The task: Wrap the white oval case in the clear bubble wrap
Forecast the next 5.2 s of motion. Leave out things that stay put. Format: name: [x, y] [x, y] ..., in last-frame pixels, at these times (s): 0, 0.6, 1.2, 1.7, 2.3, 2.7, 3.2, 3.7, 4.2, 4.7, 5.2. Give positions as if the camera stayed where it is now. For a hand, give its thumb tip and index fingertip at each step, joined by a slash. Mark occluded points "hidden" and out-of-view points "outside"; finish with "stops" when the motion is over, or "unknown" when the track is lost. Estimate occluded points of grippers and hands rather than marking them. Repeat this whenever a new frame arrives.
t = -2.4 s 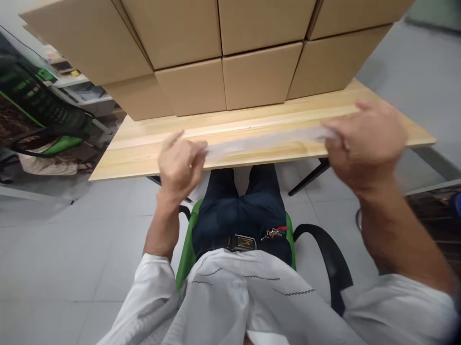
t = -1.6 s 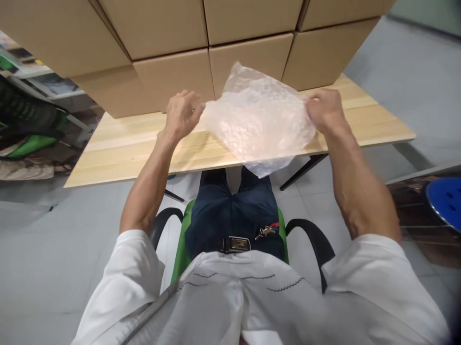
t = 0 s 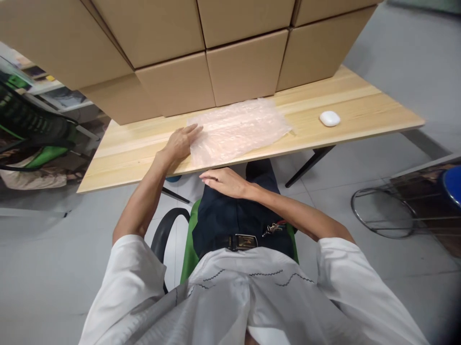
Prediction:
left hand: [194, 144]/[201, 129] [216, 134]/[212, 126] [220, 150]/[217, 139] [218, 153]/[215, 141] [220, 156]/[218, 143] [227, 161]/[225, 147] [234, 169]/[231, 150] [233, 170]/[229, 151] [230, 168]/[229, 151] [231, 168]/[229, 151] [225, 166]/[225, 149]
right hand: [205, 181]/[196, 179] [203, 157]/[199, 143] [237, 148]/[244, 133] [258, 137]/[266, 125] [220, 139]/[220, 129] [224, 130]/[224, 122] [199, 137]/[198, 128] [189, 128]/[192, 118] [203, 139]/[201, 129] [217, 136]/[213, 126] [262, 118]/[264, 109]

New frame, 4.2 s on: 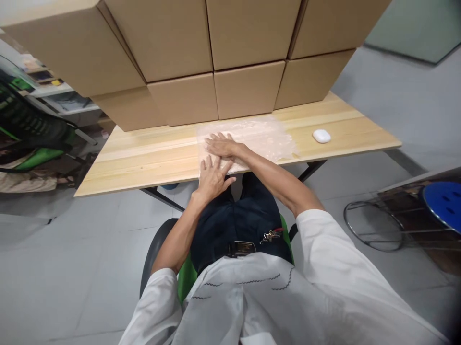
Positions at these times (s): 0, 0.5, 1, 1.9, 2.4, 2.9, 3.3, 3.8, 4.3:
white oval case: [322, 136] [322, 136] [322, 136] [257, 136] [215, 157] [217, 155] [217, 155] [224, 157] [224, 157]
left hand: [231, 177]/[231, 160] [232, 177]/[231, 160] [226, 175]/[227, 159] [214, 175]/[208, 158] [208, 174]/[212, 171] [204, 167]/[210, 165] [210, 162]/[214, 162] [229, 165]/[227, 152] [225, 163]/[222, 158]
right hand: [206, 148]/[204, 139] [220, 146]/[216, 136] [262, 132]/[264, 123] [252, 138]/[249, 133] [211, 148]/[215, 151] [222, 158]/[214, 152] [221, 157]/[216, 154] [224, 153]/[224, 158] [222, 146]/[224, 151]

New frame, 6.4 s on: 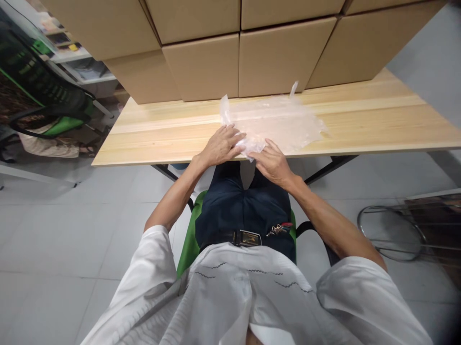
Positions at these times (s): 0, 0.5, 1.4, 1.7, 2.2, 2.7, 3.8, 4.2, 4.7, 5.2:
white oval case: [245, 145] [251, 149] [250, 145] [251, 145] [250, 142] [256, 137] [257, 140] [261, 143] [266, 143] [257, 142]
left hand: [246, 149]/[246, 138] [251, 162]/[255, 137] [245, 155]/[251, 140] [239, 149]/[251, 142] unknown
right hand: [255, 161]/[241, 157] [265, 154]/[257, 143] [252, 149]/[248, 140] [252, 152]/[249, 140] [252, 147]/[251, 144] [260, 136]/[257, 129] [273, 147]/[266, 145] [273, 148]/[268, 148] [271, 141]/[270, 137] [254, 144]/[254, 132]

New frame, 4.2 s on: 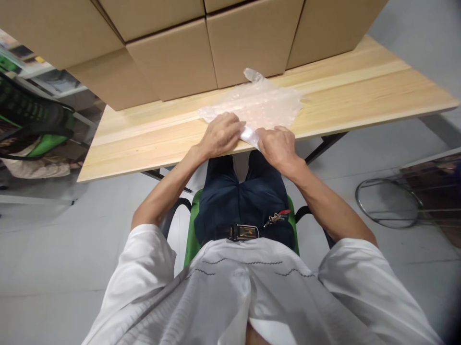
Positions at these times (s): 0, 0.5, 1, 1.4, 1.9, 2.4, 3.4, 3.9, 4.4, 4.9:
clear bubble wrap sheet: [256, 109] [253, 105] [255, 108] [256, 107] [252, 107] [253, 108] [249, 107] [248, 112] [248, 109] [245, 107]
white oval case: [247, 134] [251, 134] [242, 134] [241, 132] [243, 124] [246, 125] [257, 127] [255, 130] [248, 128] [249, 121]
left hand: [239, 132]/[245, 127] [242, 140]/[251, 134] [238, 139]/[245, 134] [232, 139]/[242, 129] [228, 123]/[234, 124] [211, 112]/[217, 110] [241, 135]/[254, 123] [241, 136]/[253, 122] [239, 135]/[247, 125] [245, 124]/[244, 124]
right hand: [260, 137]/[255, 139] [255, 132]/[254, 127] [240, 136]/[238, 124] [244, 137]/[241, 131] [250, 127]/[248, 125] [254, 124]/[251, 125] [263, 128]/[256, 118] [276, 121]/[270, 112] [255, 135]/[249, 131] [255, 120]/[253, 123]

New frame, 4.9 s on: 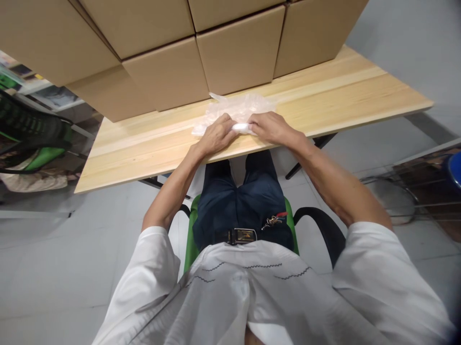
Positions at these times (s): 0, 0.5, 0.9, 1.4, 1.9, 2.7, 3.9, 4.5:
white oval case: [242, 127] [240, 123] [240, 123] [235, 126] [234, 125] [244, 126] [241, 124] [246, 118]
left hand: [239, 130]/[238, 131] [232, 117]/[231, 123] [232, 117]/[231, 122] [230, 117]/[229, 124] [226, 117]/[224, 124] [236, 135]/[240, 123] [238, 117]/[242, 122] [244, 115]/[245, 118]
right hand: [248, 127]/[246, 129] [244, 111]/[250, 118] [250, 112]/[255, 117] [235, 133]/[228, 116] [241, 131]/[236, 126] [243, 130]/[240, 126] [245, 130]/[237, 123] [244, 108]/[245, 114]

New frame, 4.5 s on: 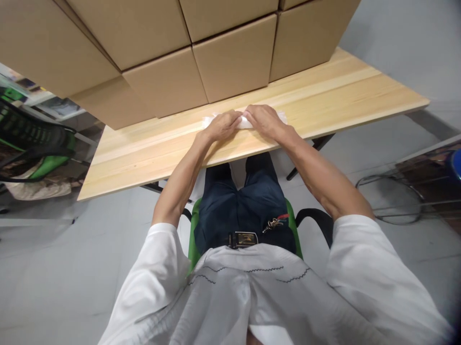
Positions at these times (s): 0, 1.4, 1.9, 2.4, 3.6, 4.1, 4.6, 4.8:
clear bubble wrap sheet: [244, 121] [239, 121] [234, 114] [219, 116] [232, 118] [241, 118] [235, 124] [240, 128]
white oval case: [244, 122] [240, 120] [234, 110] [219, 116] [234, 111] [240, 116] [240, 124] [239, 127]
left hand: [242, 119]/[243, 122] [231, 122]/[233, 123] unknown
right hand: [242, 112]/[243, 118] [238, 125]/[241, 122] [237, 117]/[237, 107] [223, 129]/[220, 111] [228, 113]/[226, 105] [239, 103]/[236, 105] [229, 114]/[224, 116] [232, 113]/[228, 116]

